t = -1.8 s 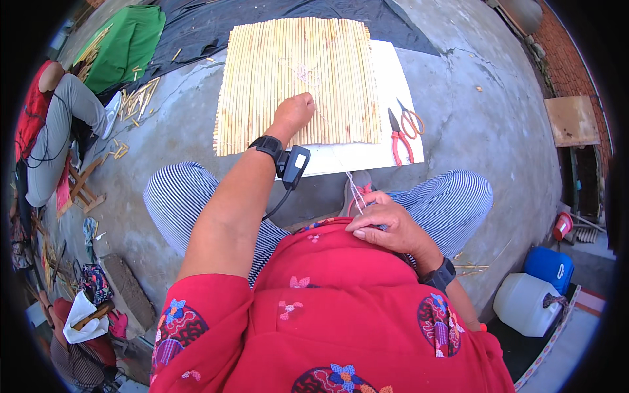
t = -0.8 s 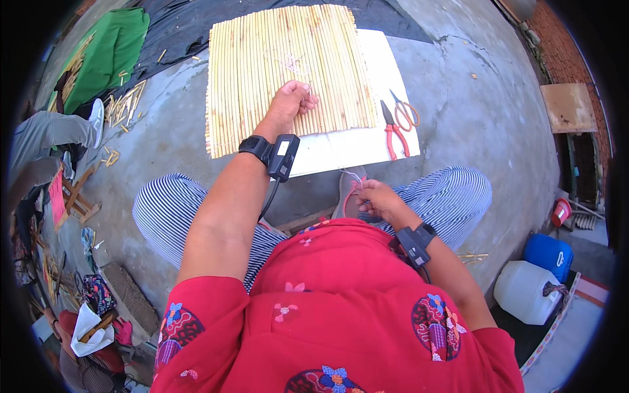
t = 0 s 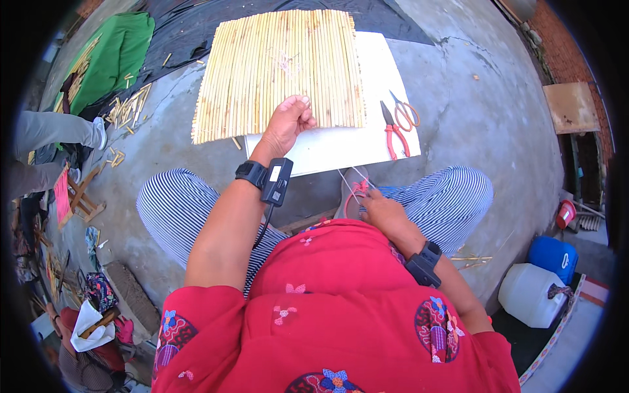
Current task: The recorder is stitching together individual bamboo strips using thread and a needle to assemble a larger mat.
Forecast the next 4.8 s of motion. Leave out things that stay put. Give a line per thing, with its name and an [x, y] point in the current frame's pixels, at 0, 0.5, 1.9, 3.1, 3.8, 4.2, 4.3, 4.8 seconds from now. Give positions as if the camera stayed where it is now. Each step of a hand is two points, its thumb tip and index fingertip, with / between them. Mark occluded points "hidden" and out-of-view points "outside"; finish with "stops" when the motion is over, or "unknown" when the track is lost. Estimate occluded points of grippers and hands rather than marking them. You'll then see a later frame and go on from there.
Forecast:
bamboo strip mat: [282, 72] [279, 73] [291, 64] [296, 61] [307, 66] [305, 70] [307, 65] [296, 62]
pale pink thread: [344, 172] [327, 149] [318, 138] [305, 64] [295, 60] [339, 80] [340, 89] [320, 67]
left hand: [307, 99]/[305, 105] [323, 99]/[318, 110] [310, 119]/[302, 119] [284, 97]/[285, 101] outside/[249, 2] [359, 24]/[358, 30] [374, 37]/[374, 43] [291, 153]/[290, 155]
right hand: [365, 215]/[365, 208] [356, 151]/[353, 133] [342, 136]/[326, 122] [353, 108]/[357, 115] [351, 119]/[354, 119] [361, 133]/[373, 125] [346, 122]/[354, 108] [325, 102]/[310, 109]

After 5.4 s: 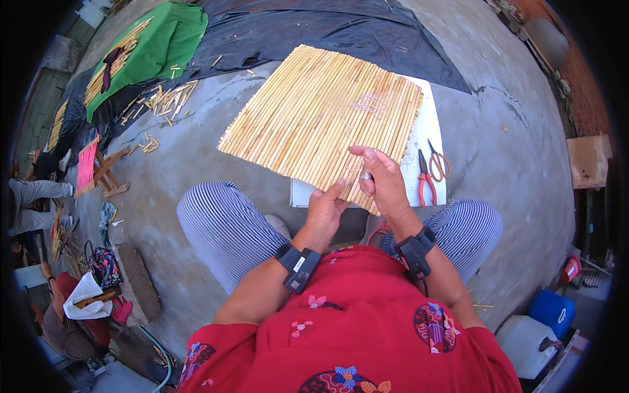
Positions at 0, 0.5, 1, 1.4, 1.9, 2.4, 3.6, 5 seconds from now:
bamboo strip mat: [327, 121] [312, 126] [306, 128] [302, 129] [293, 118] [281, 96] [301, 131] [343, 133]
pale pink thread: [362, 110] [351, 112] [346, 116] [349, 115] [351, 115] hidden [342, 136] [462, 197]
left hand: [340, 179]/[341, 174] [335, 183]/[329, 180] [333, 180]/[326, 181] [327, 178]/[320, 177] [317, 170]/[324, 155] [327, 141]/[338, 129] [314, 180]/[316, 179] [327, 175]/[320, 183]
right hand: [367, 151]/[351, 153] [349, 149]/[336, 153] [338, 143]/[329, 149] [348, 157]/[348, 155] [360, 188]/[354, 157] [383, 162]/[378, 126] [331, 195]/[329, 193] [583, 231]/[579, 228]

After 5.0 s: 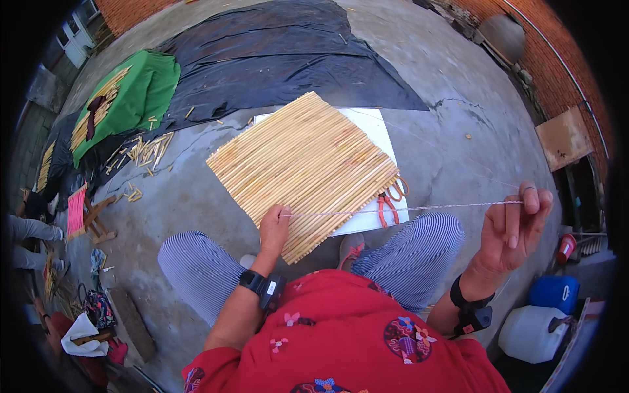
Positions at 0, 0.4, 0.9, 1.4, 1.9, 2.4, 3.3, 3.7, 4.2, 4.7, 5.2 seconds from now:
pale pink thread: [408, 208] [427, 269] [425, 210] [354, 191] [351, 197] [341, 173] [297, 166] [292, 156] [295, 167] [297, 172] [300, 165]
long steel needle: hidden hidden hidden hidden hidden hidden [511, 236] [420, 145] [262, 146] [312, 183] [316, 181]
left hand: [292, 211]/[288, 219] [272, 188]/[278, 199] [295, 159]/[299, 135] [362, 246]/[363, 221] [360, 240]/[365, 225] [223, 156]/[229, 157] [178, 108]/[180, 109] [208, 106]/[210, 107] [269, 178]/[267, 168] [276, 239]/[275, 245] [269, 218]/[277, 218]

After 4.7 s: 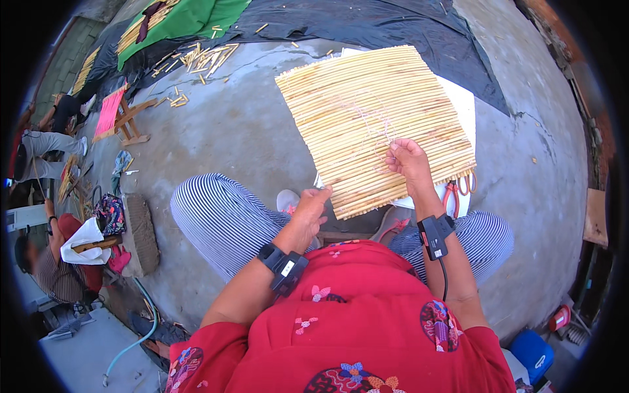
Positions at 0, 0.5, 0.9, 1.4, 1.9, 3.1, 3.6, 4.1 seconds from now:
bamboo strip mat: [374, 126] [374, 122] [368, 107] [405, 63] [500, 122] [513, 119] [538, 151] [551, 194]
pale pink thread: [375, 123] [382, 117] [380, 102] [410, 111] [463, 202] [487, 199] hidden hidden
long steel needle: [387, 140] [394, 140] [392, 135] [397, 134] [482, 163] [504, 116] [517, 195] [523, 256]
left hand: [329, 185]/[323, 191] [331, 162]/[337, 164] [322, 148]/[323, 141] [266, 138]/[264, 106] [429, 117]/[437, 59] [472, 108]/[465, 72] [455, 215]/[489, 145] [465, 309]/[528, 245]
right hand: [393, 145]/[392, 144] [396, 147]/[394, 146] [392, 144]/[390, 141] [411, 149]/[405, 134] [483, 188]/[486, 182] [507, 166]/[514, 139] [513, 237]/[529, 216] [514, 281]/[531, 264]

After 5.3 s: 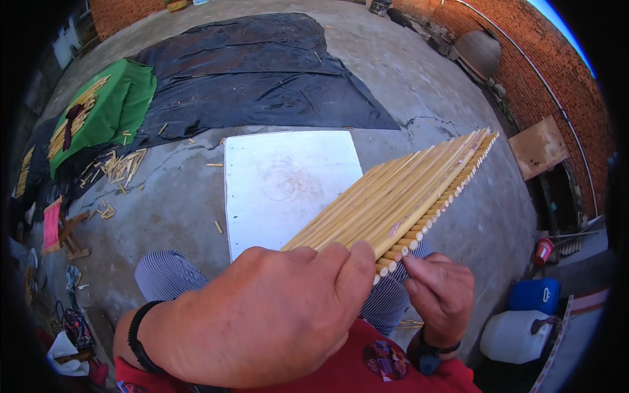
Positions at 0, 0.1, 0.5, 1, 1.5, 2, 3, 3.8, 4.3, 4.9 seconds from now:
bamboo strip mat: [393, 201] [393, 200] [398, 203] [409, 198] [397, 198] [393, 199] [417, 193] [400, 173] [400, 175] [411, 181]
pale pink thread: hidden hidden hidden hidden hidden hidden [362, 293] [358, 284] [350, 276] [361, 284]
long steel needle: [402, 257] [401, 253] [401, 254] [397, 248] [387, 255] [377, 257] [381, 250] [361, 240] [354, 234] [366, 240]
left hand: [333, 310]/[368, 246] [329, 310]/[361, 249] [342, 299]/[350, 261] [355, 284]/[354, 265] [331, 303]/[336, 276] [317, 305]/[317, 282] [343, 282]/[331, 261] [317, 279]/[304, 254] [314, 279]/[299, 253] [323, 281]/[310, 254]
right hand: [399, 280]/[401, 255] [398, 278]/[401, 253] [403, 272]/[406, 250] [400, 272]/[405, 251] [394, 276]/[397, 256] [385, 275]/[388, 262] [390, 268]/[393, 256] [380, 257]/[377, 246] [367, 249]/[368, 241] [383, 257]/[382, 249]

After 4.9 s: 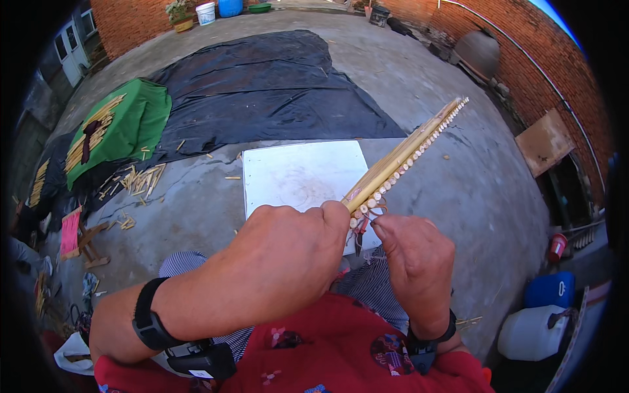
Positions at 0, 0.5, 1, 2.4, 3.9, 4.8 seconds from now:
bamboo strip mat: [398, 165] [403, 165] [404, 164] [317, 113] [283, 185] [286, 184]
pale pink thread: [366, 255] [366, 260] [366, 264] [298, 167] hidden hidden
long steel needle: [367, 217] [351, 194] [355, 191] [292, 101] hidden hidden
red-handled pliers: [361, 234] [361, 234] [361, 234] [361, 234] [351, 239] [341, 235]
left hand: [332, 252]/[321, 228] [343, 241]/[331, 227] [348, 236]/[336, 222] [269, 130]/[259, 119] [281, 249]/[281, 230] [299, 253]/[290, 227]
right hand: [382, 232]/[380, 223] [374, 219]/[377, 212] [381, 222]/[383, 213] [392, 183]/[395, 166] [352, 243]/[350, 245] [338, 257]/[332, 254]

